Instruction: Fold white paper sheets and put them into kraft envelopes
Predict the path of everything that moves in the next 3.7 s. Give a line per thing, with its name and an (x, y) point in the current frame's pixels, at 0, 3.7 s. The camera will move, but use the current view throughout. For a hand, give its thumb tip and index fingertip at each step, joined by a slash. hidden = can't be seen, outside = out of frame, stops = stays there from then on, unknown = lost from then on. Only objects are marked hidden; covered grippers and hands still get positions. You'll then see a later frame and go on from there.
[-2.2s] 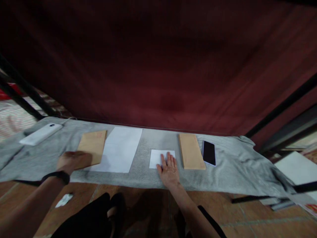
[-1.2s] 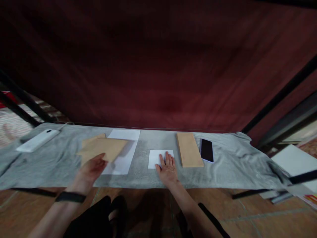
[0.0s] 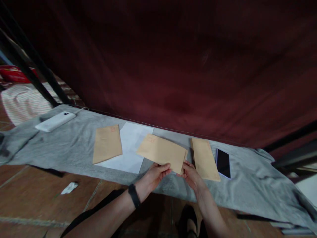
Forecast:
kraft envelope: (162, 153) (176, 182)
left hand: (171, 165)/(168, 163) (162, 181)/(176, 164)
right hand: (179, 163)/(177, 161) (152, 177)/(156, 155)

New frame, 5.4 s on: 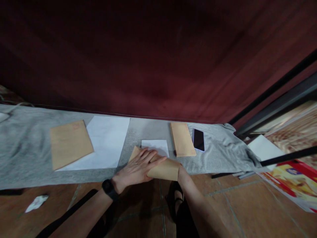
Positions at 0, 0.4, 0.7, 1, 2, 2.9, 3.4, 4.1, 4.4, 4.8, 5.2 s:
kraft envelope: (156, 167) (150, 159) (147, 156) (138, 152) (127, 149) (129, 148) (136, 148) (140, 148) stops
folded white paper: (156, 147) (156, 147) (156, 147) (156, 147) (161, 145) (163, 145) (162, 145) (164, 143) stops
left hand: (150, 175)/(163, 158) (145, 166)/(157, 149) (148, 168)/(156, 146) (141, 160)/(147, 140) (128, 160)/(134, 137) (130, 158)/(135, 135) (137, 160)/(142, 136) (142, 158)/(146, 136) stops
right hand: (141, 176)/(139, 153) (155, 159)/(152, 151) (155, 158)/(152, 155) (163, 147)/(159, 147) (166, 146)/(166, 143) (169, 144)/(170, 144) (162, 145)/(164, 152) (158, 148)/(157, 151) (157, 148)/(158, 149) (159, 148)/(162, 144) (157, 148)/(158, 150)

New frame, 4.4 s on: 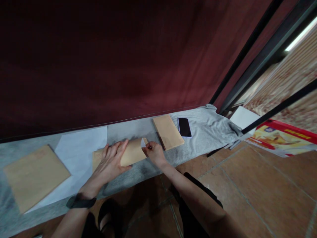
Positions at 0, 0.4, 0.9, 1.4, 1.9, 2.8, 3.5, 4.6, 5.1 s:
kraft envelope: (124, 155) (124, 155) (125, 156) (126, 152) (131, 136) (131, 144) (131, 148) (132, 151) (132, 152)
left hand: (131, 163)/(127, 141) (131, 164)/(127, 141) (131, 164)/(128, 142) (132, 162)/(128, 141) (134, 152)/(135, 155) (136, 162)/(133, 160) (134, 165)/(127, 164) (140, 136)/(143, 129) (142, 149)/(145, 140)
right hand: (143, 149)/(144, 150) (144, 149)/(147, 144) (143, 150)/(145, 150) (144, 147)/(146, 148) (146, 147)/(148, 144) (148, 148)/(149, 147) (137, 159)/(134, 148) (134, 161)/(134, 150) (145, 153)/(141, 151)

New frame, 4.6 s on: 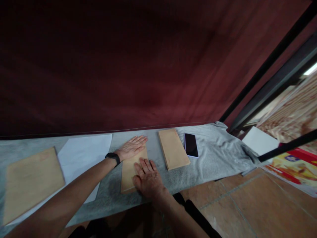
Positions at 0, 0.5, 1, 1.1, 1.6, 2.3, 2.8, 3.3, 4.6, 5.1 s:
kraft envelope: (133, 165) (133, 166) (135, 162) (135, 163) (134, 163) (134, 172) (136, 171) (134, 164) stops
left hand: (143, 149)/(148, 141) (144, 164)/(148, 154) (143, 191)/(148, 174) (143, 197)/(147, 178) (142, 221)/(144, 188) (149, 213)/(150, 185) (147, 215)/(149, 187) (142, 217)/(145, 189) (132, 195)/(136, 188) (129, 188)/(133, 189)
right hand: (134, 178)/(135, 165) (147, 170)/(142, 166) (149, 168)/(145, 163) (148, 170)/(144, 162) (132, 182)/(128, 173) (126, 162)/(123, 153) (131, 155)/(133, 146) (143, 175)/(143, 163) (143, 189)/(140, 187) (144, 182)/(143, 183)

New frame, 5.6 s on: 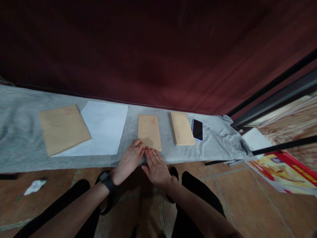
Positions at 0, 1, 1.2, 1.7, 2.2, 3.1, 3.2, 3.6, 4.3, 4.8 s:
kraft envelope: (149, 133) (149, 133) (149, 134) (148, 132) (147, 125) (152, 133) (152, 132) (152, 132) (152, 131) (151, 136)
left hand: (142, 149)/(144, 152) (155, 169)/(152, 152) (153, 167)/(148, 152) (146, 157)/(149, 154) (150, 143)/(151, 142) (156, 150)/(157, 157) (157, 151)/(158, 150) (160, 161)/(161, 147) (157, 149)/(159, 141) (156, 121)/(158, 116)
right hand: (143, 167)/(144, 152) (156, 162)/(155, 150) (158, 160)/(157, 149) (159, 148)/(160, 144) (161, 139)/(158, 141) (160, 148)/(161, 153) (161, 148)/(162, 153) (163, 149)/(165, 155) (160, 148)/(158, 149) (159, 147)/(158, 148)

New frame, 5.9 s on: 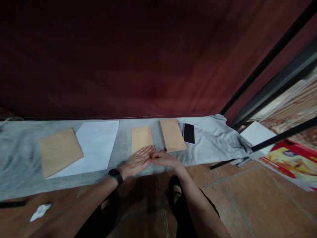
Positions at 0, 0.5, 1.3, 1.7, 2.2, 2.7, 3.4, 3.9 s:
left hand: (151, 160)/(155, 151) (156, 177)/(155, 161) (158, 184)/(156, 161) (158, 182)/(157, 161) (156, 183)/(156, 164) (150, 178)/(151, 161) (141, 167)/(143, 156) (137, 166)/(145, 161)
right hand: (152, 161)/(152, 164) (148, 154)/(145, 151) (143, 140)/(147, 132) (144, 143)/(148, 134) (146, 153)/(148, 144) (150, 159)/(147, 151) (148, 160)/(148, 149) (146, 163)/(146, 151)

